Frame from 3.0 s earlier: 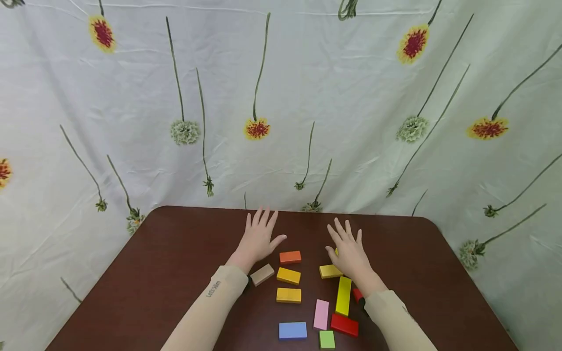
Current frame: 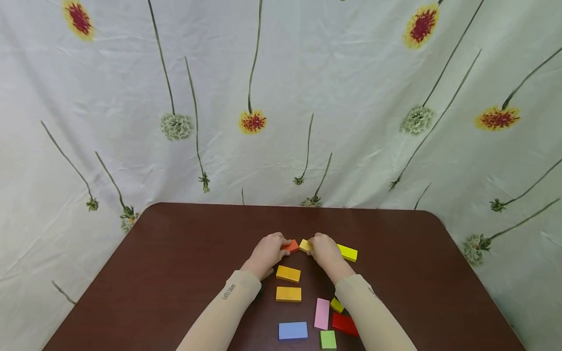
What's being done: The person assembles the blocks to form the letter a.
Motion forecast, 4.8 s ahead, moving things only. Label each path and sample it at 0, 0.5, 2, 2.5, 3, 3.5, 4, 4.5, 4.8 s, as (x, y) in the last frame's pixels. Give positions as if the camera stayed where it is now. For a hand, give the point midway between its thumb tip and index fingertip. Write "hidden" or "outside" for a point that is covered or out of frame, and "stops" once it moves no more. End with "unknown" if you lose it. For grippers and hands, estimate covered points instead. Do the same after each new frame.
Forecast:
long bright yellow block: (338, 304) (338, 304) (338, 288) (330, 277) (325, 270) stops
right hand: (297, 250) (299, 242) (323, 275) (313, 264) (309, 260) (308, 258) (309, 254) (298, 246) (298, 247)

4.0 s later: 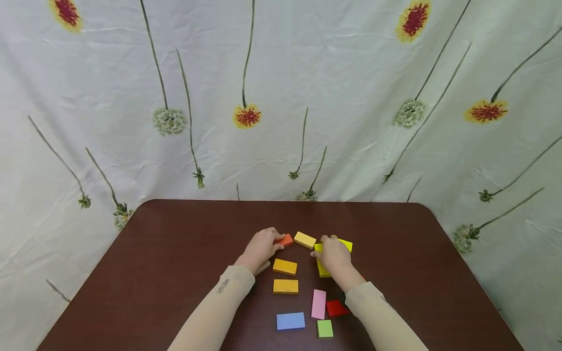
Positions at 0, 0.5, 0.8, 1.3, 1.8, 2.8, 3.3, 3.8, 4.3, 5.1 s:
right hand: (305, 247) (294, 239) (294, 241) (293, 241) (294, 240) (310, 258) (308, 264) stops

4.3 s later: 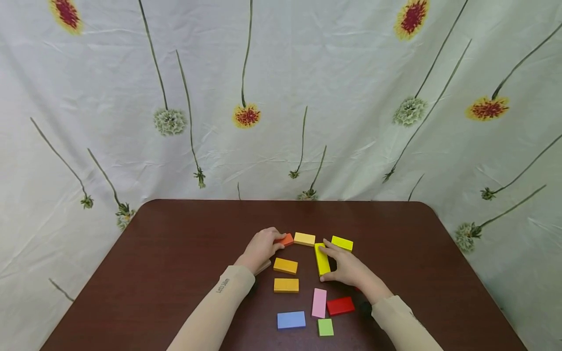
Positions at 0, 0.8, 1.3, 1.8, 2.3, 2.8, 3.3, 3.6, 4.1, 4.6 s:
amber block: (285, 265) (285, 265) (288, 267) (297, 272) (304, 274) (310, 277) stops
left hand: (275, 240) (276, 242) (275, 265) (285, 271) (292, 273) (297, 277) unknown

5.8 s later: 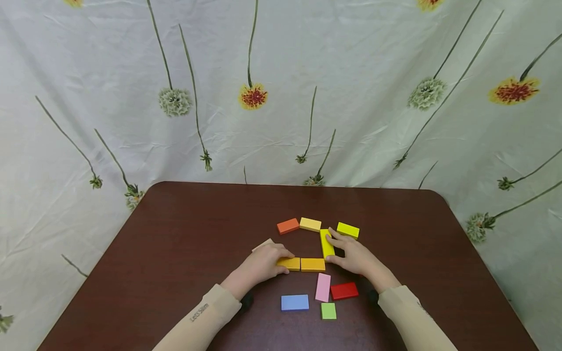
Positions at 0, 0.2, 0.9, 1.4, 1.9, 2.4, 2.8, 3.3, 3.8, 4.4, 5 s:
small red square block: hidden hidden hidden hidden hidden hidden (364, 269) (363, 269) (347, 269) (334, 268) (331, 266)
left hand: (281, 264) (282, 263) (298, 266) stops

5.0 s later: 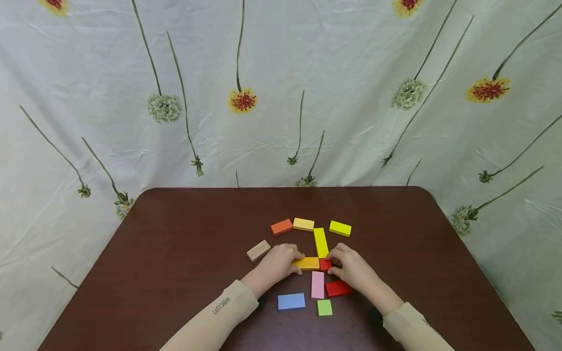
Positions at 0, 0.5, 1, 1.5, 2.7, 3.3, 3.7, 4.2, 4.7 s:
red rectangular block: (338, 289) (338, 289) (338, 289) (338, 287) (331, 286) stops
right hand: (316, 267) (314, 263) (314, 264) (324, 285) (320, 286) (321, 289) (319, 287) (317, 270) (313, 264)

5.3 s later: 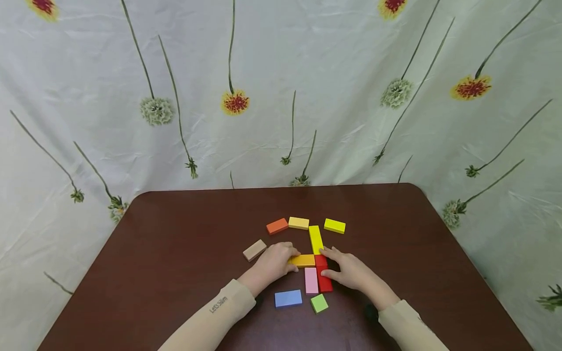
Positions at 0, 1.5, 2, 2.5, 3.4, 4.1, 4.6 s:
pink block: (311, 280) (312, 280) (310, 299) (306, 324) (308, 334) stops
green square block: (320, 303) (320, 303) (320, 303) (320, 303) (314, 301) (314, 295) (316, 292)
light blue block: (288, 298) hidden (299, 303) (296, 308) (291, 316) (290, 312) hidden
left hand: (289, 262) (303, 284) (301, 299) (297, 323) (302, 304) (303, 297) (300, 312)

